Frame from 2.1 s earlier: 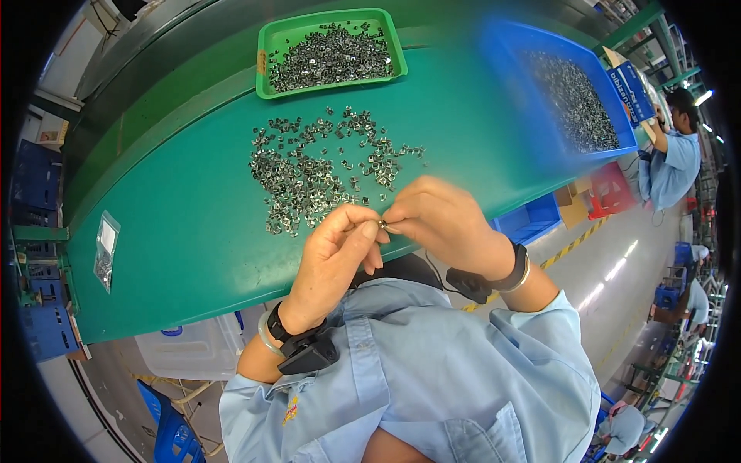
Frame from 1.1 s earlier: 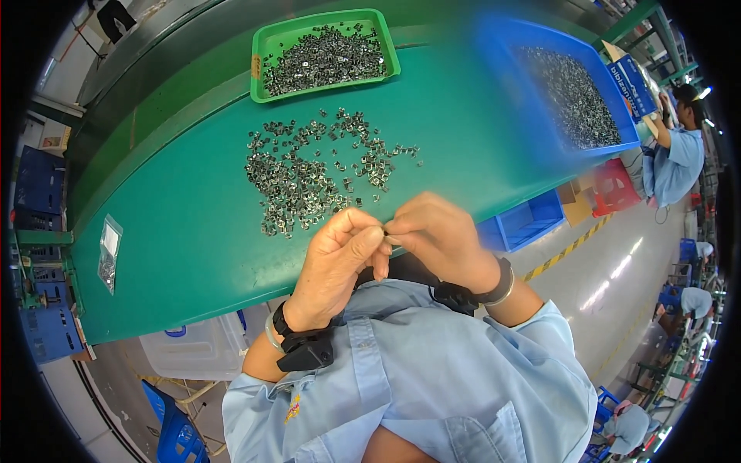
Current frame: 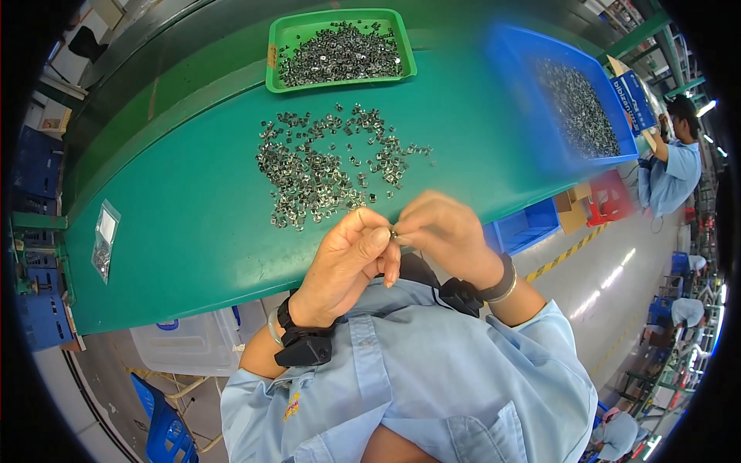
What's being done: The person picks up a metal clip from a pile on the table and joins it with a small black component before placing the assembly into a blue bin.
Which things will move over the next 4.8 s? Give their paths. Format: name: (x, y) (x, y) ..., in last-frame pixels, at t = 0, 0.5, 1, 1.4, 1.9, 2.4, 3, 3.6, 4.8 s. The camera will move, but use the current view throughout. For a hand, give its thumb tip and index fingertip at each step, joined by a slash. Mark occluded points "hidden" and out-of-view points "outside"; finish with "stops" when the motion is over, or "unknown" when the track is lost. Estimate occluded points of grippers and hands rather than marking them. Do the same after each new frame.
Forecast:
small black metal clip: hidden hidden hidden hidden hidden hidden (404, 210) (393, 227) (405, 237)
left hand: (379, 228)/(385, 233) (382, 232)/(387, 232) (382, 236)/(390, 231) (384, 233)/(390, 230) (369, 220)/(387, 212) (373, 236)/(391, 225) (378, 221)/(394, 216) (381, 225)/(392, 227) (389, 229)/(397, 234)

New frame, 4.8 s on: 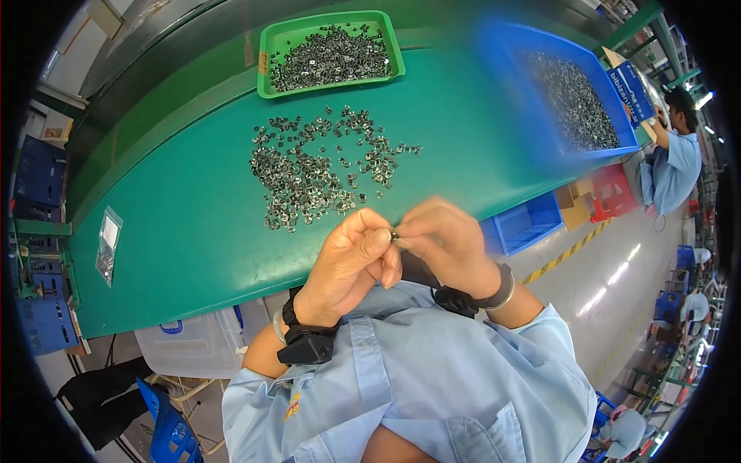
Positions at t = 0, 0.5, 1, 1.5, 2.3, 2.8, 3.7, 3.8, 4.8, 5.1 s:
small black metal clip: (394, 235) (384, 201) hidden hidden hidden hidden hidden hidden hidden hidden
small black metal clip: hidden hidden hidden (419, 148) (396, 186) (380, 214) (380, 226) (381, 227) (381, 220) hidden
left hand: (377, 228)/(386, 233) (367, 213)/(380, 210) (361, 225)/(378, 214) (366, 227)/(383, 218) (366, 203)/(377, 207) (368, 212)/(376, 216) (368, 222)/(375, 227) (369, 223)/(376, 229) (367, 219)/(376, 222) (356, 213)/(376, 206)
right hand: (400, 240)/(405, 231) (393, 200)/(394, 187) (417, 112)/(413, 101) (429, 155)/(427, 144) (384, 207)/(374, 201) (393, 218)/(391, 208) (389, 234)/(389, 225) (389, 235)/(389, 226) (385, 228)/(392, 220) (365, 83)/(362, 78)

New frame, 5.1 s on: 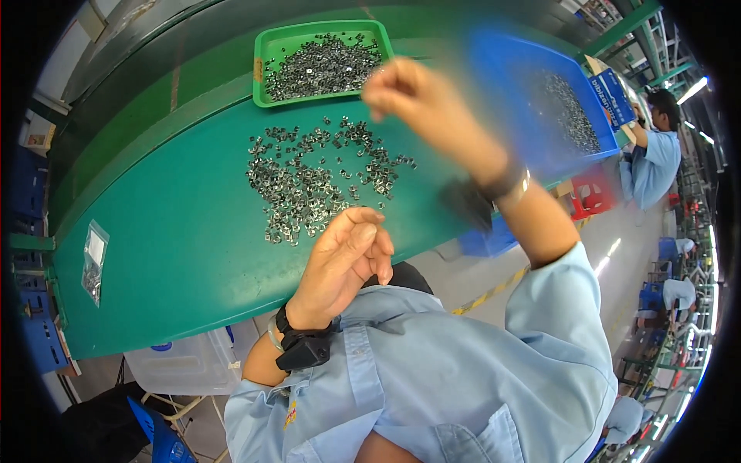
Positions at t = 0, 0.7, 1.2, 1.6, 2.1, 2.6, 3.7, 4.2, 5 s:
small black metal clip: hidden (415, 164) (398, 209) (390, 223) (393, 232) (400, 243) hidden hidden hidden
small black metal clip: hidden hidden hidden hidden (415, 160) (415, 160) (415, 160) (415, 160) (391, 222)
left hand: (362, 225)/(380, 218) (373, 241)/(388, 235) (380, 220)/(396, 221) (379, 221)/(391, 221) (382, 232)/(389, 231) (391, 239)/(391, 245) (355, 219)/(370, 216) (362, 235)/(376, 226) (379, 224)/(391, 222)
right hand: (369, 96)/(365, 90) (427, 171)/(422, 160) (402, 215)/(399, 172) (392, 232)/(384, 201) (404, 234)/(405, 227) (406, 249)/(410, 239) (385, 158)/(387, 154) (425, 150)/(420, 141) (402, 227)/(402, 217)

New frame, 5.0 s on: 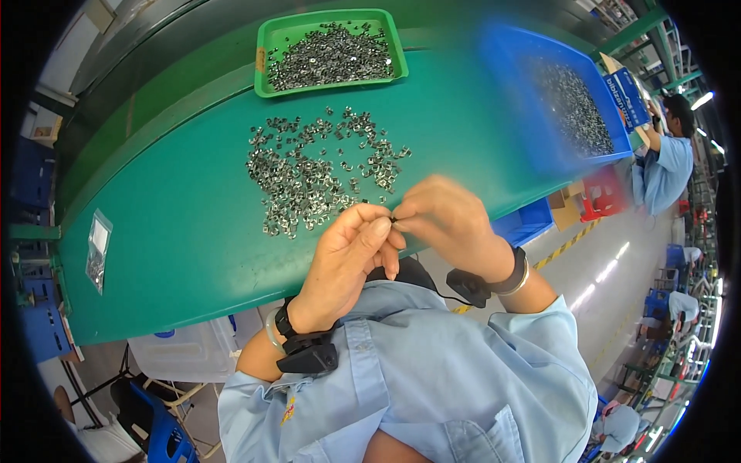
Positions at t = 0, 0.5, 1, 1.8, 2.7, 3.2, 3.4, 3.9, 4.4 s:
small black metal clip: (393, 218) (389, 231) (390, 239) (397, 240) hidden hidden hidden hidden hidden
small black metal clip: hidden hidden hidden hidden hidden (408, 153) (408, 157) (385, 211) (384, 221)
left hand: (379, 220)/(391, 218) (375, 226)/(387, 228) (379, 233)/(386, 236) (384, 235)/(388, 238) (354, 218)/(370, 215) (360, 229)/(373, 221) (359, 224)/(374, 217) (379, 217)/(394, 217) (371, 223)/(387, 218)
right hand: (402, 223)/(402, 213) (399, 237)/(401, 226) (396, 247)/(399, 235) unknown

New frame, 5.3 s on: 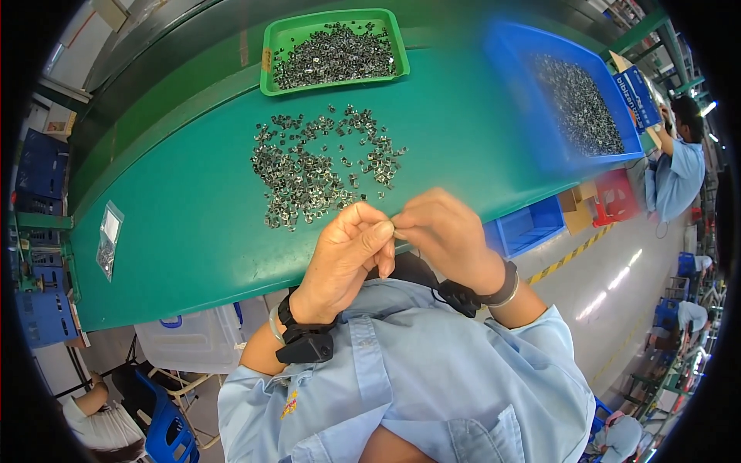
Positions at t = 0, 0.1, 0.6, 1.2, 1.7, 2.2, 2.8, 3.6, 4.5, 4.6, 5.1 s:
small black metal clip: hidden hidden hidden hidden hidden (405, 159) (397, 182) (384, 220) (391, 232) (390, 234) (382, 223)
left hand: (381, 221)/(383, 228) (381, 222)/(385, 228) (377, 227)/(384, 233) (354, 221)/(371, 212) (364, 229)/(379, 220) (370, 224)/(382, 215) (372, 209)/(385, 215) (372, 217)/(387, 222) (372, 223)/(386, 230) (373, 225)/(384, 232) (369, 217)/(376, 227)
right hand: (399, 232)/(401, 221) (401, 232)/(403, 223) (396, 240)/(402, 233) (363, 41)/(361, 38) (428, 162)/(425, 151) (417, 168)/(414, 157) (386, 229)/(371, 215) (398, 227)/(397, 215) (399, 240)/(403, 229) (398, 241)/(402, 229) (390, 231)/(391, 222)

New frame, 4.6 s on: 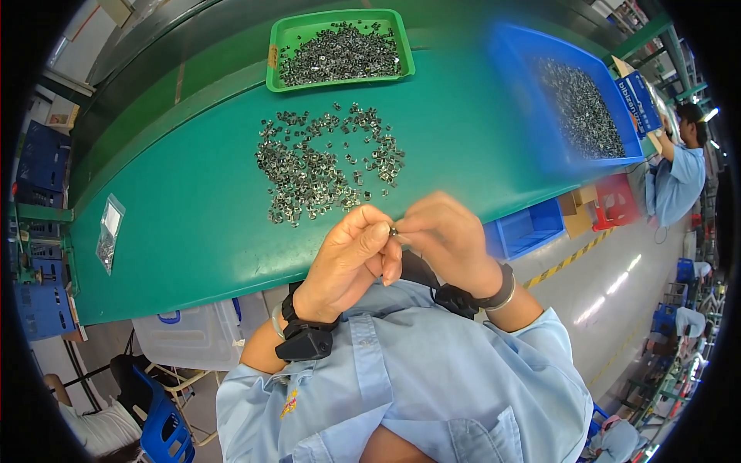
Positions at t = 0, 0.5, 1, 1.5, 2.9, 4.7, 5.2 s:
small black metal clip: (394, 230) (386, 220) (363, 208) hidden hidden hidden hidden
left hand: (376, 221)/(387, 228) (372, 213)/(379, 223) (350, 206)/(367, 203) (349, 213)/(364, 198) (364, 204)/(376, 204) (371, 220)/(381, 219) (356, 223)/(371, 219)
right hand: (401, 237)/(405, 226) (393, 227)/(394, 218) (372, 210)/(372, 201) (383, 118)/(366, 115) (385, 213)/(335, 180) (390, 231)/(395, 221) (382, 64)/(379, 58)

